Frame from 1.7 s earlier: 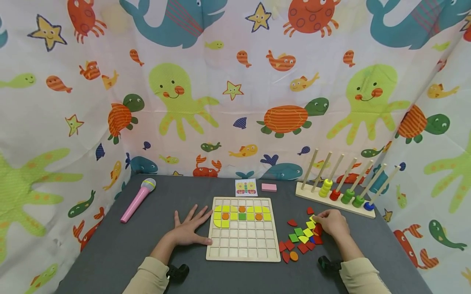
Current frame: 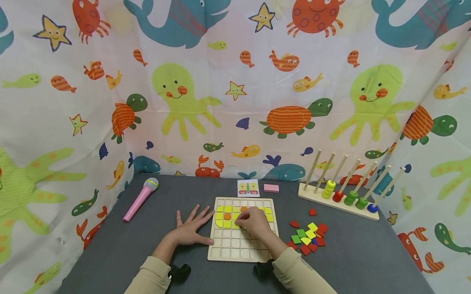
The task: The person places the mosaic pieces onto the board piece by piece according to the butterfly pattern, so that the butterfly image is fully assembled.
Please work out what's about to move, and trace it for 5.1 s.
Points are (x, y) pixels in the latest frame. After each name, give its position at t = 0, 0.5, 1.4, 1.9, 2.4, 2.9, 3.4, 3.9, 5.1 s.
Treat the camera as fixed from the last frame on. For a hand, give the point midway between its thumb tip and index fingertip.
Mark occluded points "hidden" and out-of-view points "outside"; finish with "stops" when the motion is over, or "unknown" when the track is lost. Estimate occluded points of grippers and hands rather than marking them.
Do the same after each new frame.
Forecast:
green square mosaic tile: (301, 233) (301, 233) (300, 232) (299, 231) (279, 216) (251, 222) (244, 224) stops
right hand: (238, 221) (249, 218) (298, 226) (300, 229) (281, 216) (253, 216) (246, 222) (262, 219) (313, 224)

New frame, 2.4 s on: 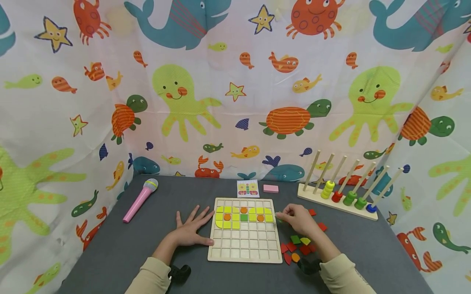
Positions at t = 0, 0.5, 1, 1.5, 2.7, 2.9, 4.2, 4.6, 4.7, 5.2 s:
green square mosaic tile: (278, 216) (251, 222) (244, 225) stops
yellow mosaic tile: (312, 226) (312, 226) (312, 226) (312, 226) (311, 224) (309, 220) (252, 225) stops
right hand: (281, 216) (253, 217) (246, 223) (261, 219) (312, 224) (309, 220) (253, 221) (254, 222) (254, 223) (270, 220)

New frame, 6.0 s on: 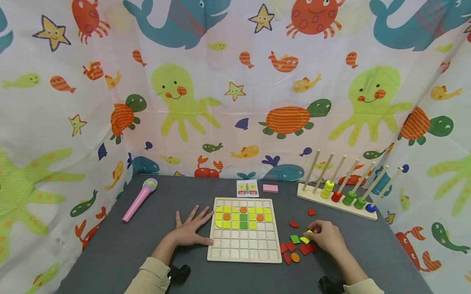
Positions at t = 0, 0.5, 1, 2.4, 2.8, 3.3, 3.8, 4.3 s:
yellow mosaic tile: (309, 233) (305, 226) (277, 217) (261, 225) stops
yellow quarter-circle mosaic tile: (305, 240) (305, 240) (305, 240) (305, 240) (304, 240) (303, 235) (276, 225) (269, 225)
right hand: (307, 231) (304, 228) (278, 217) (287, 223) (303, 235) (302, 229) (278, 221) (270, 222)

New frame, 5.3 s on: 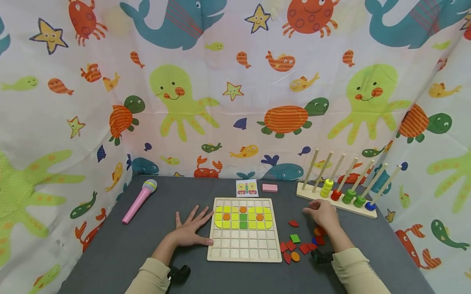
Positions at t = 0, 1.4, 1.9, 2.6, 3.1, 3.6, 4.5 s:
red quarter-circle mosaic tile: (309, 211) (263, 201) (232, 218) (216, 233) stops
right hand: (308, 207) (263, 202) (234, 215) (218, 230) (232, 222) (266, 212) (323, 227)

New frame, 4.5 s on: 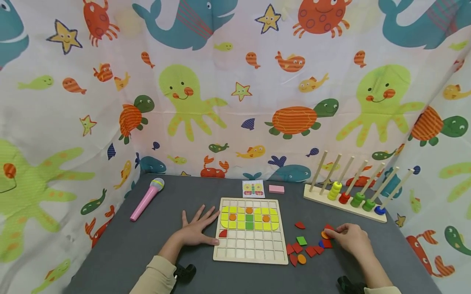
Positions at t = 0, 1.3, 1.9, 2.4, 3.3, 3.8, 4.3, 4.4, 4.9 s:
red square mosaic tile: (329, 234) (330, 229) (309, 216) (268, 217) (232, 233) stops
right hand: (331, 230) (329, 227) (309, 213) (271, 212) (233, 228) (238, 228) (268, 227) (274, 229) (292, 241)

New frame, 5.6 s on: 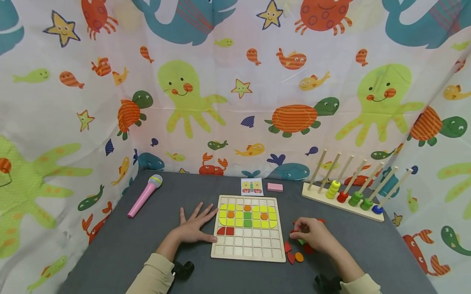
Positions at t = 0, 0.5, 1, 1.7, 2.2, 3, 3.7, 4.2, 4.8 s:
red square mosaic tile: (297, 230) (273, 221) (244, 225) (239, 231) stops
green square mosaic tile: (302, 241) (302, 241) (302, 241) (302, 241) (302, 241) (302, 239) (296, 227) (262, 230) (248, 232)
right hand: (293, 232) (273, 219) (246, 222) (242, 227) (263, 220) (304, 235) (298, 226) (264, 224) (250, 229)

